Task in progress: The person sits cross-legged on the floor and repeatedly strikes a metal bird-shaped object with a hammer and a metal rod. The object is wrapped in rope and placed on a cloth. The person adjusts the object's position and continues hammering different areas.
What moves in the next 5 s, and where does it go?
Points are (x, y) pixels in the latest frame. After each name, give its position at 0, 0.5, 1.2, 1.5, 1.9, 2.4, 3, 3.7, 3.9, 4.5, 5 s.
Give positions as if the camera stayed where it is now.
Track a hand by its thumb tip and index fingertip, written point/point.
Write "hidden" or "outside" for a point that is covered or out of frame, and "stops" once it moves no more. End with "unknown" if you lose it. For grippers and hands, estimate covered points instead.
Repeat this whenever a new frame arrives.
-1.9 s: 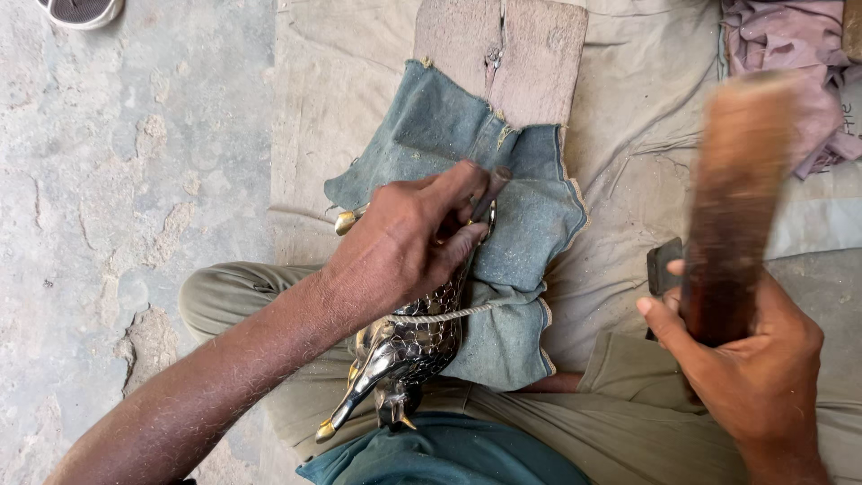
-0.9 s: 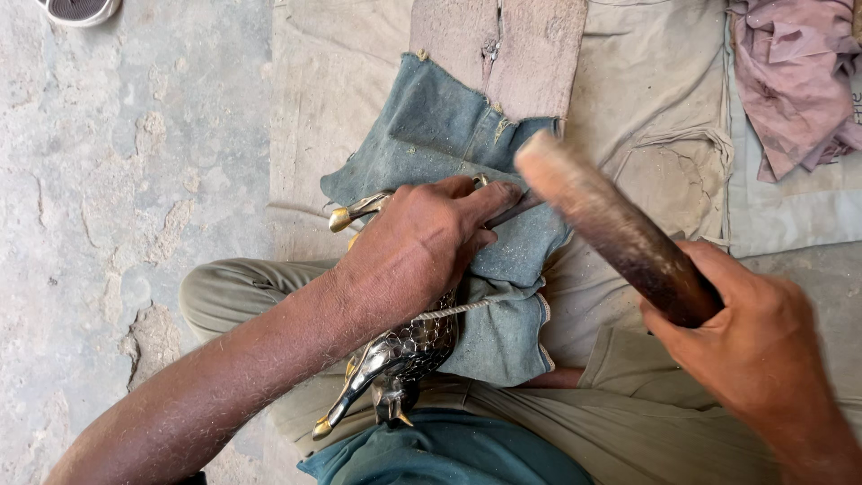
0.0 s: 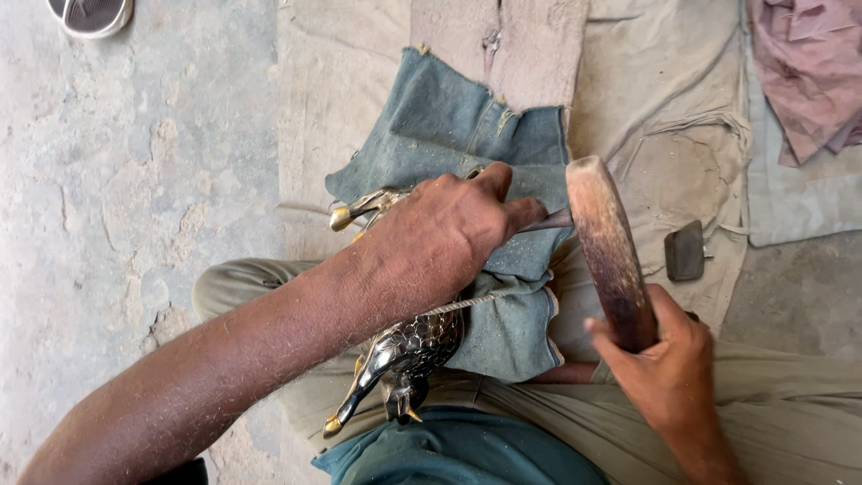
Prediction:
wooden mallet stick: (614, 267) (636, 297) (712, 269) (684, 256) (742, 206) (676, 152) (780, 39) (563, 122) (546, 68) (621, 110) (642, 90)
metal chisel rod: (541, 222) (539, 242) (513, 170) (522, 165) (527, 174) (530, 183) (468, 151) (442, 187) (446, 184) (489, 161) (508, 166)
left hand: (475, 235)/(542, 207) (483, 219)/(541, 224) (485, 211)/(515, 155) (499, 209)/(531, 145) (500, 213)/(529, 156) (491, 209)/(545, 164) (463, 187)/(469, 141) (470, 214)/(436, 203) (473, 215)/(444, 183) (489, 210)/(481, 164) (495, 211)/(507, 156)
right hand: (589, 326)/(607, 313) (577, 331)/(600, 320) (602, 337)/(617, 287) (622, 320)/(637, 289) (657, 289)/(676, 244) (675, 238)/(680, 191) (703, 178)/(721, 99) (714, 159)/(657, 67) (699, 138)/(647, 50) (739, 150)/(672, 100) (679, 184)/(675, 111)

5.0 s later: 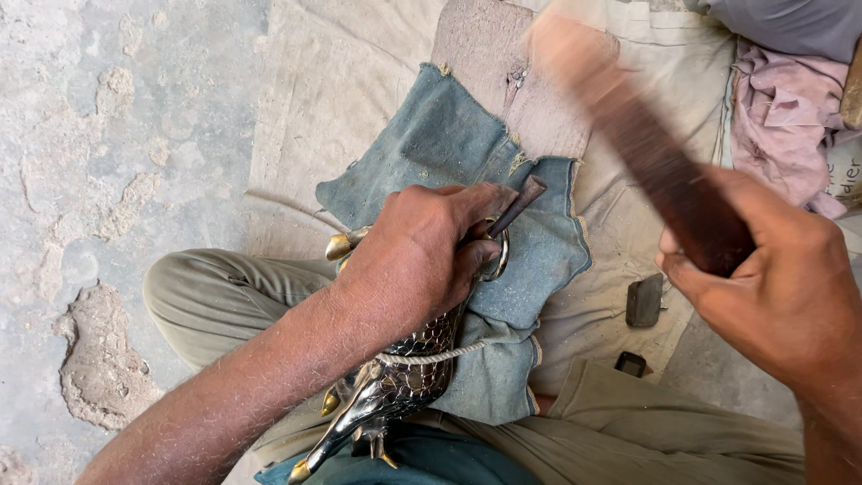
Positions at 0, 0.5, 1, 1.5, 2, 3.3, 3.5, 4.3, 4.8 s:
wooden mallet stick: (651, 155) (709, 140) (635, 180) (606, 222) (756, 182) (713, 184) (657, 235) (574, 314) (725, 212)
metal chisel rod: (515, 207) (517, 215) (517, 218) (523, 232) (474, 241) (459, 228) (460, 230) (440, 223) (425, 218)
left hand: (493, 250)/(515, 197) (489, 260)/(514, 209) (492, 263)/(515, 213) (495, 271)/(527, 215) (474, 276)/(476, 229) (467, 270)/(457, 218) (469, 269)/(460, 228) (444, 301)/(444, 278) (458, 248)/(454, 212)
right hand: (669, 252)/(677, 182) (679, 242)/(694, 192) (663, 268)/(677, 210) (652, 289)/(671, 221) (659, 300)/(696, 267) (797, 278)/(759, 264) (804, 280)/(802, 229) (750, 375)/(711, 275) (685, 307)/(702, 275)

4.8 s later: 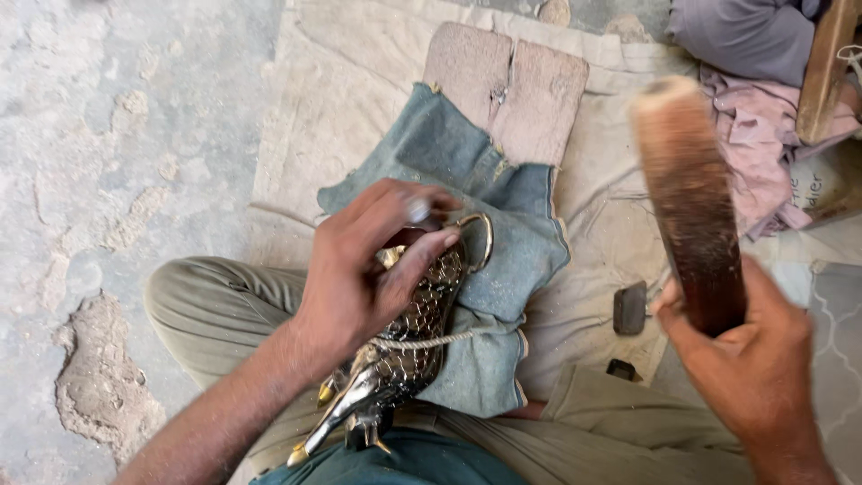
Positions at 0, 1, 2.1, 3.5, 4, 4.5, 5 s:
wooden mallet stick: (694, 216) (702, 188) (633, 236) (644, 290) (629, 279) (634, 219) (654, 144)
metal chisel rod: (418, 216) (471, 199) (506, 216) (524, 227) (522, 227) (509, 210) (476, 196)
left hand: (448, 243)/(445, 210) (465, 239)/(463, 196) (475, 250)/(506, 198) (488, 263)/(536, 210) (487, 256)/(531, 207) (478, 237)/(511, 186) (464, 235)/(469, 188)
right hand: (663, 306)/(677, 274) (647, 305)/(675, 264) (657, 308)/(658, 230) (614, 359)/(645, 305) (625, 351)/(645, 286) (637, 300)/(663, 223) (640, 238)/(655, 168)

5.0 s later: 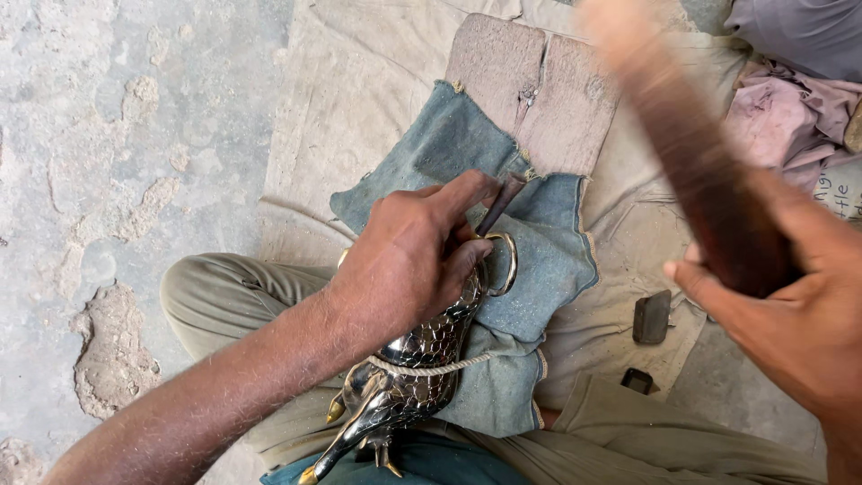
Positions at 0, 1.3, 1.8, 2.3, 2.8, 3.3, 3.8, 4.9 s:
wooden mallet stick: (698, 155) (565, 219) (535, 178) (811, 107) (814, 150) (710, 198) (754, 174) (606, 253)
metal chisel rod: (498, 206) (435, 231) (445, 224) (458, 204) (486, 209) (494, 229) (492, 227) (445, 269)
left hand: (483, 246)/(491, 197) (469, 253)/(424, 252) (473, 251)/(440, 245) (482, 246)/(452, 230) (494, 254)/(481, 209) (481, 267)/(499, 209) (484, 267)/(502, 204) (459, 274)/(445, 259)
right hand: (673, 256)/(696, 180) (705, 280)/(684, 175) (679, 258)/(646, 144) (752, 243)/(764, 197) (697, 257)/(702, 229) (680, 309)/(696, 286) (700, 292)/(734, 255) (688, 324)/(696, 234)

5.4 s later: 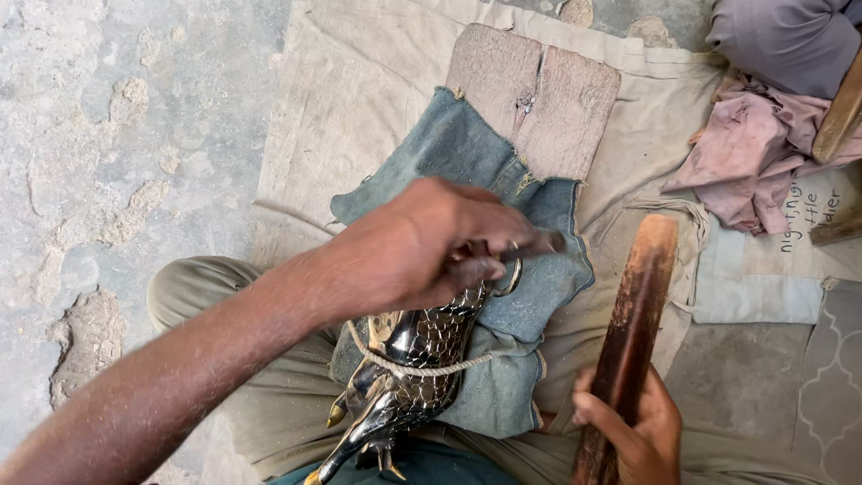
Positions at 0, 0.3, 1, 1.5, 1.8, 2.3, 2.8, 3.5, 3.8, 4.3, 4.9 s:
wooden mallet stick: (628, 348) (695, 393) (640, 391) (661, 415) (681, 423) (730, 374) (752, 243) (647, 179) (798, 127) (792, 277) (643, 325)
metal chisel rod: (533, 248) (546, 280) (566, 308) (566, 316) (559, 303) (551, 251) (544, 237) (501, 220) (477, 219) (528, 239) (545, 259)
left hand: (502, 251)/(541, 247) (515, 251)/(578, 266) (543, 277)/(529, 288) (543, 289)/(523, 289) (560, 272)/(556, 290) (496, 236)/(573, 216) (489, 249)/(553, 207) (469, 263)/(493, 204) (471, 267)/(467, 216) (499, 265)/(537, 223) (498, 244)/(550, 229)
right hand: (589, 404)/(605, 361) (577, 416)/(612, 373) (559, 404)/(590, 390) (548, 408)/(574, 402) (557, 412)/(583, 407) (634, 377)/(688, 338) (669, 318)/(707, 272) (658, 252)/(670, 172) (700, 203)/(713, 164) (730, 302)/(760, 244) (624, 386)/(645, 349)

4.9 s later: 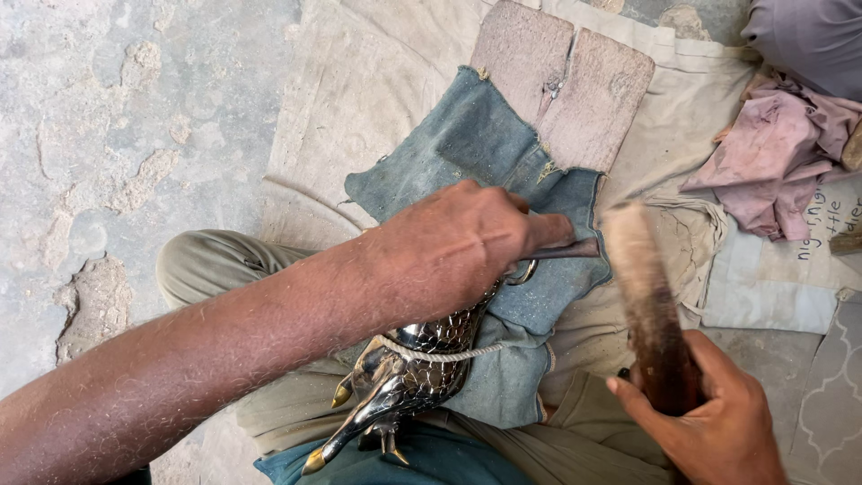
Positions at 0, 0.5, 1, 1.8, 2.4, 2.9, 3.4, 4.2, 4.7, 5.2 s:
wooden mallet stick: (652, 323) (619, 367) (709, 373) (666, 311) (705, 314) (721, 303) (683, 234) (722, 199) (672, 147) (755, 164)
metal chisel rod: (560, 251) (560, 286) (540, 230) (550, 241) (531, 183) (544, 203) (545, 205) (540, 201) (514, 181) (531, 193)
left hand: (514, 233)/(567, 220) (536, 252)/(576, 263) (502, 254)/(541, 218) (492, 250)/(560, 216) (494, 212)/(529, 165) (507, 239)/(547, 188) (507, 241)/(548, 186) (499, 228)/(537, 193) (502, 225)/(506, 179) (504, 228)/(529, 184)
right hand: (628, 384)/(652, 348) (582, 408)/(606, 396) (626, 395)/(671, 363) (666, 365)/(707, 322) (652, 348)/(682, 308) (631, 356)/(679, 296) (673, 306)/(691, 224) (680, 283)/(709, 240) (711, 242)/(729, 178) (678, 276)/(689, 236)

